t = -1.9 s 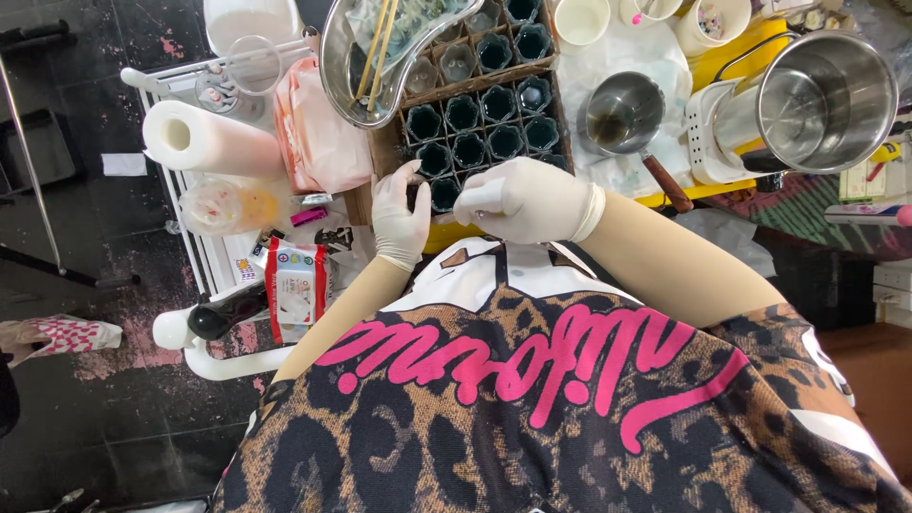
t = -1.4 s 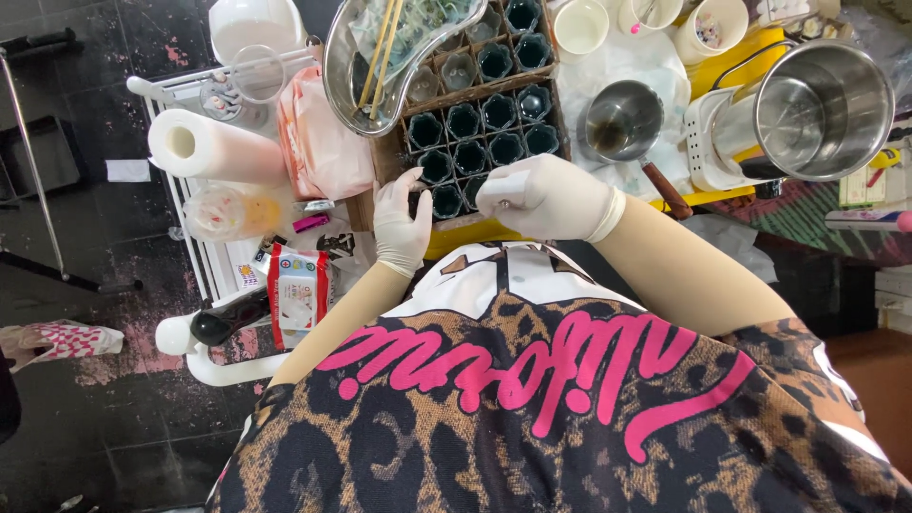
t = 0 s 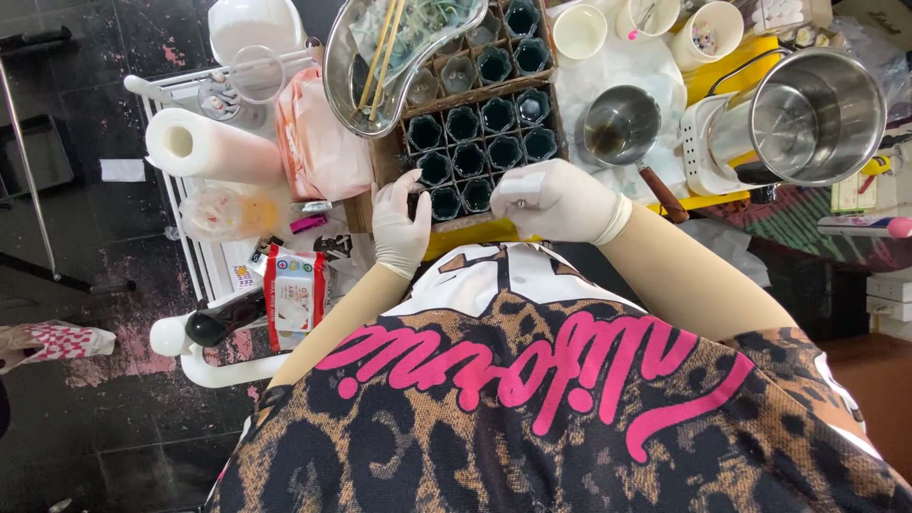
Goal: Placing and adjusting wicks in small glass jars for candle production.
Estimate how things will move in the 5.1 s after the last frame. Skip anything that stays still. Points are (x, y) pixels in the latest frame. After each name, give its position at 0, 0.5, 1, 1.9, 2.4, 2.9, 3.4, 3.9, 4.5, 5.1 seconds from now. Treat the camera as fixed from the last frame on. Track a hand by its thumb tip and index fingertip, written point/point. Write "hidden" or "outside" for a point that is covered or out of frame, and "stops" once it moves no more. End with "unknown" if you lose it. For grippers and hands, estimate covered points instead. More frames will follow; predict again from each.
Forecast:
thin metal wick tool: (520, 204) (532, 165) (534, 185) (538, 200) (542, 186) (523, 193) (510, 204) (516, 188) (487, 188) (477, 216)
right hand: (511, 213)/(505, 215) (512, 179)/(507, 172) (514, 195)/(508, 189) (514, 209)/(509, 201) (516, 190)/(511, 184) (506, 198)/(500, 196) (491, 212)/(482, 208) (494, 193)/(489, 190) (467, 195)/(461, 193) (462, 224)/(456, 226)

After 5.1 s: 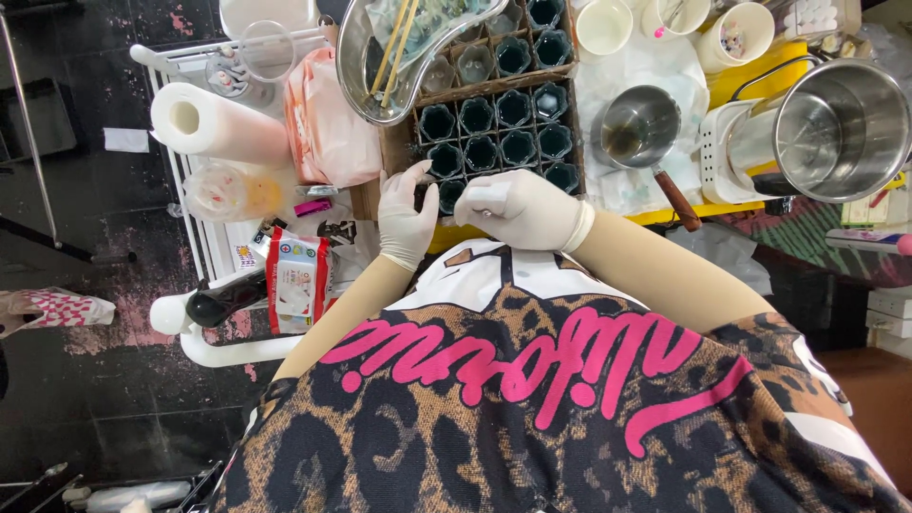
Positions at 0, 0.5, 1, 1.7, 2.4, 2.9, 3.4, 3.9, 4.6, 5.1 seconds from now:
thin metal wick tool: (486, 214) (492, 200) (496, 192) (494, 153) (480, 144) (449, 135) (418, 121) (435, 96) (493, 110) (479, 145)
right hand: (471, 221)/(465, 223) (474, 210)/(469, 210) (477, 198)/(473, 198) (472, 161)/(470, 159) (460, 151)/(456, 148) (437, 147)/(434, 144) (410, 138)/(413, 134) (429, 120)/(428, 120) (469, 129)/(469, 128) (459, 159)/(456, 152)

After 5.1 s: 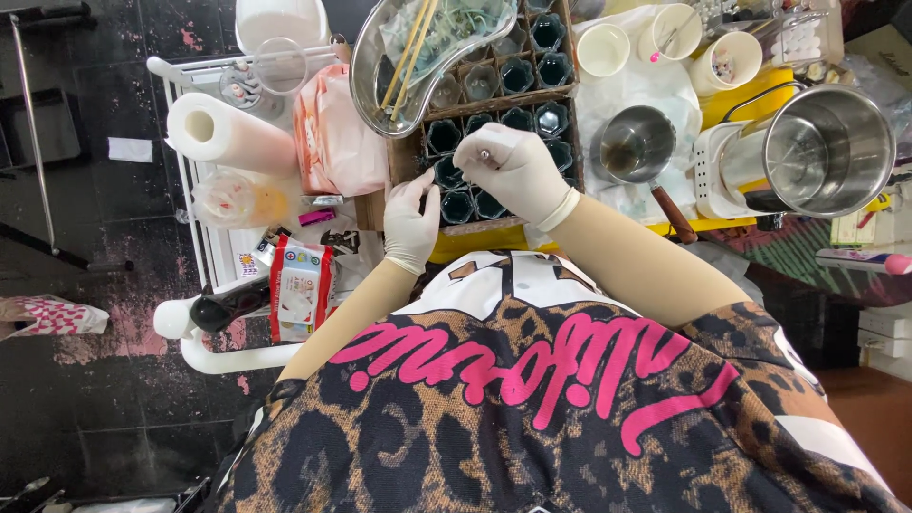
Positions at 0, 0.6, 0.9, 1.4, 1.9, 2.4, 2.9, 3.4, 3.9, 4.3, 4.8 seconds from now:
thin metal wick tool: (484, 155) (491, 89) (507, 78) (528, 66) (514, 78) (491, 93) (440, 69) (443, 61) (443, 52) (448, 43) (457, 49)
right hand: (464, 169)/(461, 161) (469, 100)/(471, 100) (481, 91)/(484, 91) (497, 75)/(501, 75) (486, 88)/(488, 90) (476, 104)/(474, 102) (427, 78)/(428, 71) (431, 76)/(432, 69) (429, 72)/(435, 68) (433, 69)/(439, 66) (444, 69)/(448, 68)

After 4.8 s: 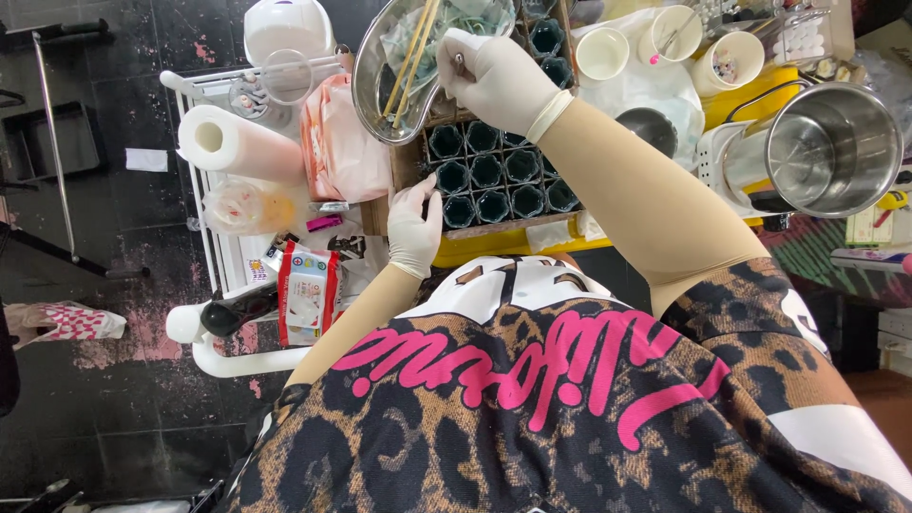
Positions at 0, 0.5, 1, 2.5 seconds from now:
thin metal wick tool: (459, 60) (467, 81) (423, 106) (526, 86)
right hand: (446, 79)/(450, 78) (447, 98)/(453, 98) (415, 111)/(415, 110) (494, 94)/(503, 88)

